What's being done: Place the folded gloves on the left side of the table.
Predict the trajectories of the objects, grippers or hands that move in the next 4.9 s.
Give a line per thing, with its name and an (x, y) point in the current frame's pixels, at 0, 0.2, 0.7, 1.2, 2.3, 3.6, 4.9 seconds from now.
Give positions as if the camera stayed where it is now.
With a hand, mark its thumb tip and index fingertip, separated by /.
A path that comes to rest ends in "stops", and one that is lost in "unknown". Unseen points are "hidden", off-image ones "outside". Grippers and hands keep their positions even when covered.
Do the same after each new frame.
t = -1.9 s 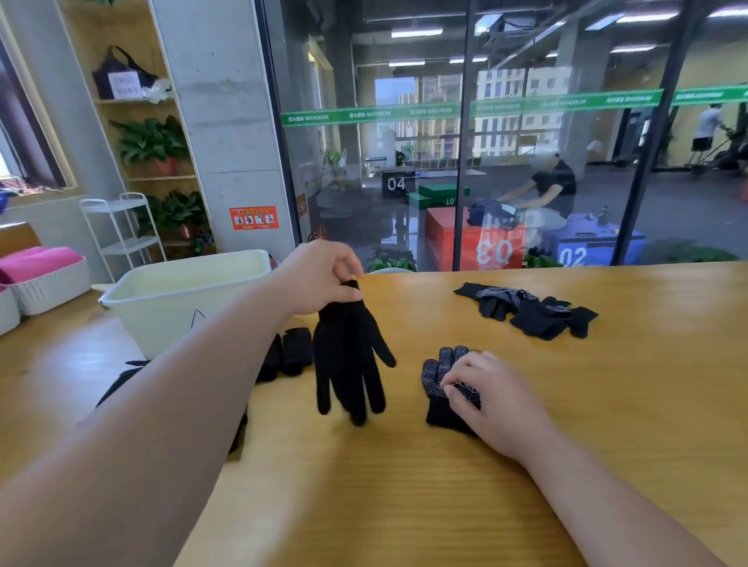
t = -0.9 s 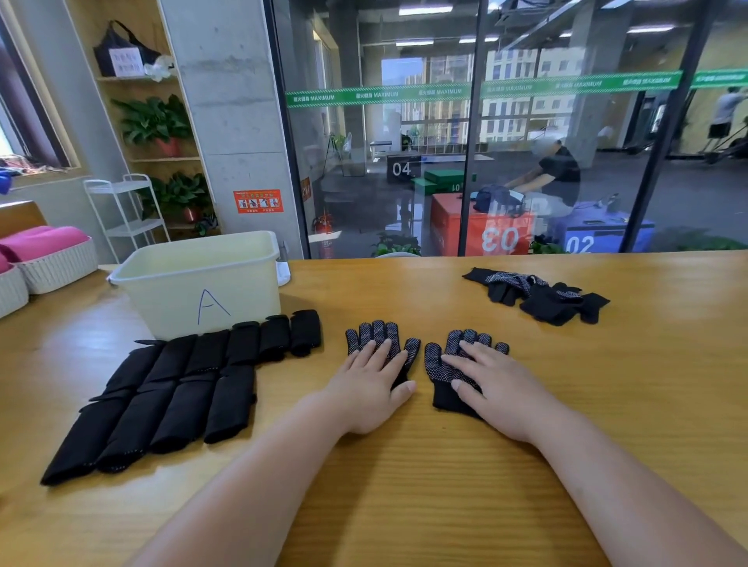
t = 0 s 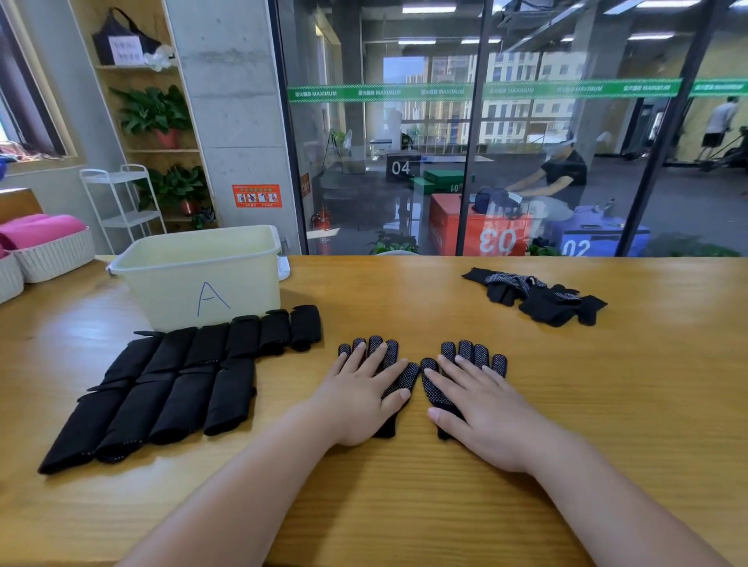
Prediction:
black dotted work glove: (376, 376) (376, 376) (376, 376) (362, 381) (459, 388) (477, 331) (419, 374)
left hand: (407, 387)/(403, 353) (407, 390)/(399, 353) (401, 408)/(404, 372) (374, 393)/(375, 391) (440, 376)/(439, 371) (405, 417)/(398, 390) (413, 430)/(389, 360)
right hand: (433, 406)/(428, 363) (432, 404)/(426, 362) (440, 420)/(427, 381) (452, 411)/(437, 402) (468, 377)/(466, 380) (497, 279)/(483, 285) (437, 406)/(431, 394)

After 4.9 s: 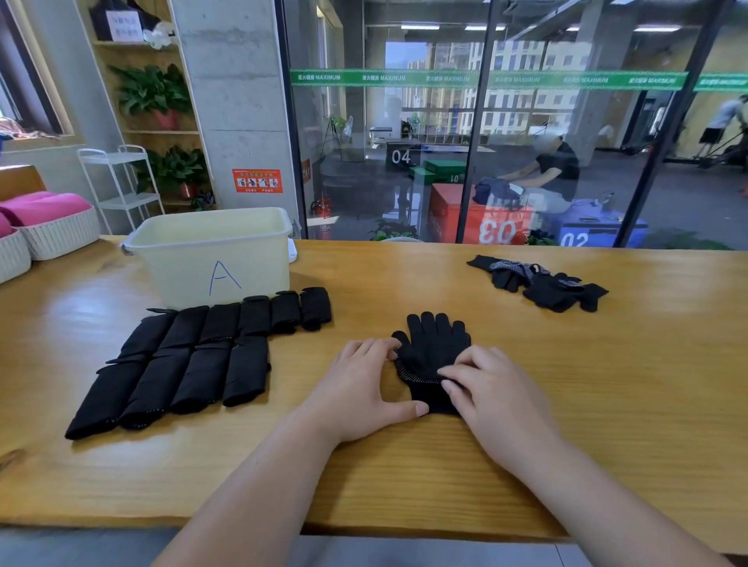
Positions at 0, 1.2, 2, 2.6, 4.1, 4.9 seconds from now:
black dotted work glove: (432, 351) (438, 365) (428, 360) (424, 362) stops
left hand: (425, 404)/(400, 339) (429, 408)/(401, 331) (429, 412)/(400, 347) (408, 362)/(383, 329) (405, 376)/(390, 335) (418, 396)/(409, 391)
right hand: (448, 382)/(442, 372) (449, 406)/(440, 401) (413, 367)/(419, 336) (399, 349)/(411, 320) (422, 372)/(420, 336) (440, 398)/(436, 389)

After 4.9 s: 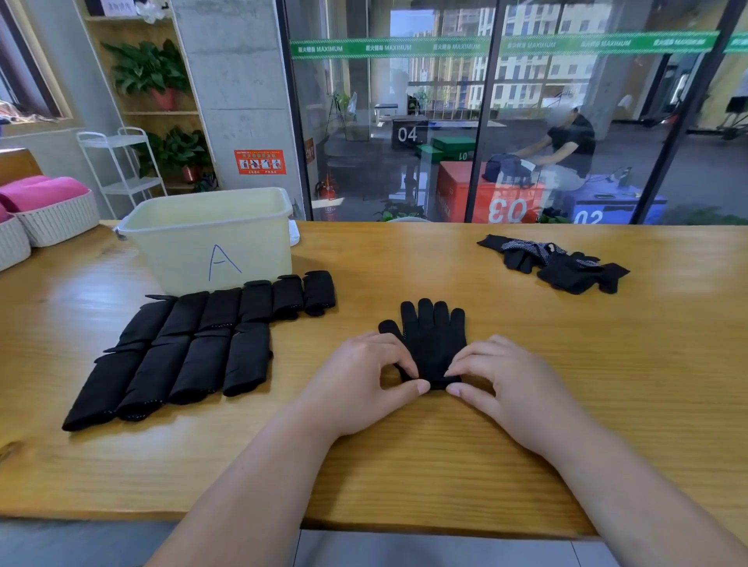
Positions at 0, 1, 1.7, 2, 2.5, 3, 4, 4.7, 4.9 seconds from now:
black dotted work glove: (429, 345) (434, 351) (430, 350) (429, 349) (434, 358) (435, 357) (444, 360) (437, 364) (418, 373)
black dotted work glove: (429, 348) (434, 354) (431, 352) (429, 351) (434, 359) (435, 358) (444, 360) (437, 364) (419, 374)
left hand: (426, 384)/(417, 379) (416, 363)/(405, 348) (417, 371)/(418, 352) (412, 361)/(414, 346) (418, 351)/(416, 326) (421, 366)/(416, 347) (424, 361)/(433, 331) (430, 385)/(428, 338) (394, 372)/(401, 337)
right hand: (450, 386)/(445, 377) (451, 368)/(461, 345) (449, 382)/(443, 353) (450, 376)/(443, 349) (459, 348)/(458, 333) (467, 363)/(448, 351) (469, 351)/(459, 344) (459, 371)/(443, 337) (452, 370)/(428, 355)

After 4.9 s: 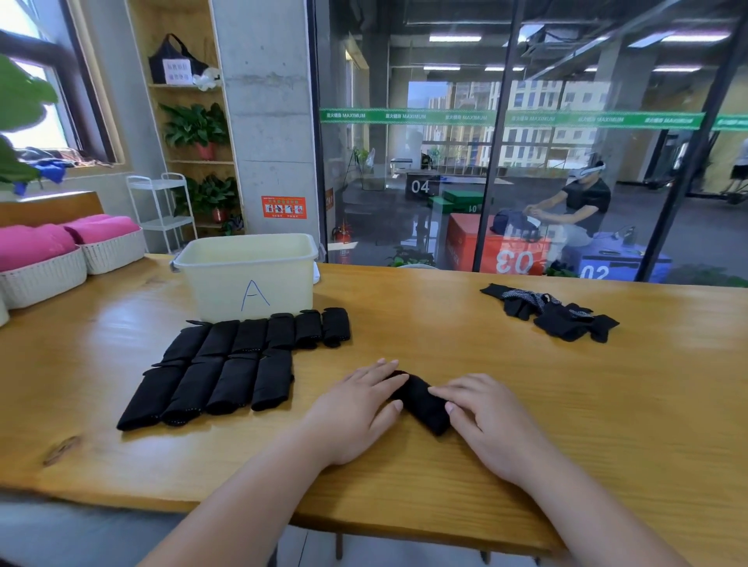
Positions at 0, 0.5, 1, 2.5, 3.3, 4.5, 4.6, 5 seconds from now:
black dotted work glove: (421, 402) (346, 381) (300, 372) (306, 372) stops
black dotted work glove: (421, 402) (346, 381) (300, 372) (306, 372) stops
black dotted work glove: (563, 323) (563, 323) (563, 323) (563, 323) (563, 323) (485, 342) (484, 343) (487, 335)
black dotted work glove: (593, 323) (593, 323) (593, 323) (593, 323) (593, 323) (524, 333) stops
left hand: (400, 398)/(406, 369) (311, 375)/(311, 348) (283, 374)/(277, 350) (506, 357)/(486, 335) (506, 355)/(488, 338) (475, 357)/(470, 348) (468, 353)/(468, 350) (490, 291)/(490, 292)
right hand: (450, 399)/(430, 385) (361, 382)/(359, 369) (306, 373)/(311, 359) (524, 358)/(539, 338) (524, 345)/(544, 340) (534, 358)/(521, 345) (531, 357)/(518, 347) (540, 350)/(528, 337)

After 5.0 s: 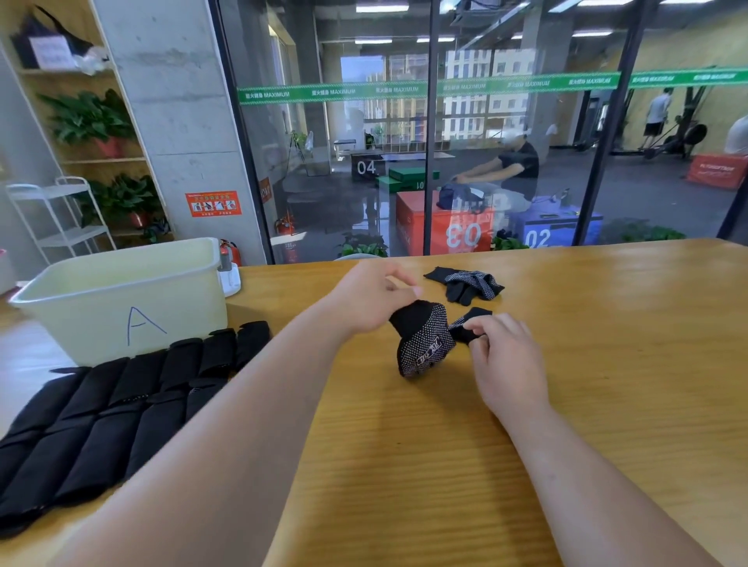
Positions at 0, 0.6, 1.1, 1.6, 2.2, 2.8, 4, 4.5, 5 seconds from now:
black dotted work glove: (422, 336) (389, 350) (405, 362) (411, 369) (409, 375) (409, 375) (403, 387) (394, 429) (394, 429)
black dotted work glove: (469, 325) (465, 326) (469, 328) (465, 335) (479, 333) (468, 320) (333, 402) (332, 324) (335, 396)
left hand: (418, 287)/(418, 286) (347, 345)/(332, 340) (408, 385)/(403, 358) (416, 370)/(419, 348) (471, 332)/(469, 317) (465, 309)/(452, 308) (344, 374)/(345, 371) (319, 262)/(325, 263) (350, 392)/(338, 404)
right hand: (483, 342)/(469, 330) (478, 342)/(465, 330) (471, 353)/(471, 332) (494, 348)/(486, 327) (481, 347)/(492, 326) (485, 327)/(501, 311) (396, 402)/(399, 365) (398, 398)/(403, 366) (401, 397)/(403, 366)

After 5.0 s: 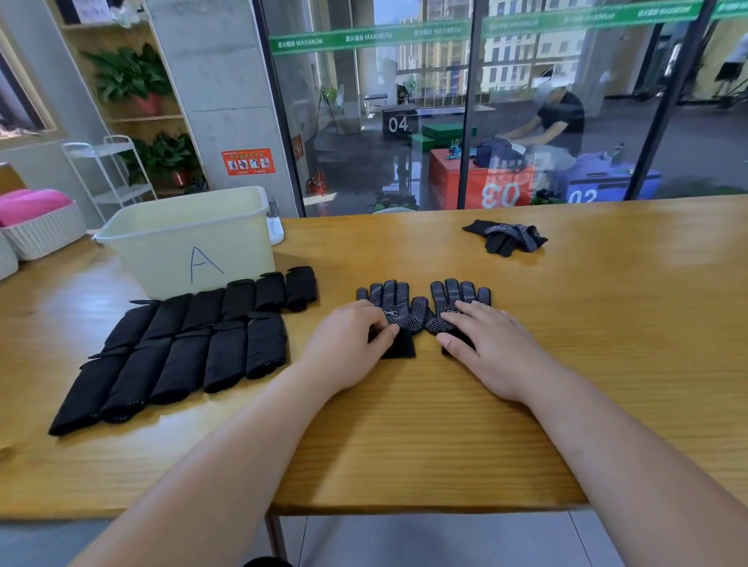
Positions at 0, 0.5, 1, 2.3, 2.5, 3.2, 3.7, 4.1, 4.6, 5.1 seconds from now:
black dotted work glove: (392, 316) (378, 320) (368, 337) (368, 337) (368, 337) (369, 356) (459, 362) (496, 338) (544, 338) (492, 309)
left hand: (395, 327)/(384, 338) (396, 327)/(397, 307) (409, 316)/(393, 289) (388, 353)/(395, 330) (381, 358)/(392, 346) (378, 353)/(379, 355) (440, 325)/(442, 328) (456, 331)/(451, 319) (428, 365)/(418, 330) (416, 369)/(409, 335)
right hand: (443, 333)/(444, 309) (444, 322)/(450, 303) (435, 339)/(435, 309) (437, 372)/(433, 340) (437, 374)/(432, 343) (450, 371)/(436, 350) (483, 347)/(467, 350) (533, 322)/(537, 315) (591, 306)/(594, 301) (520, 252)/(516, 230)

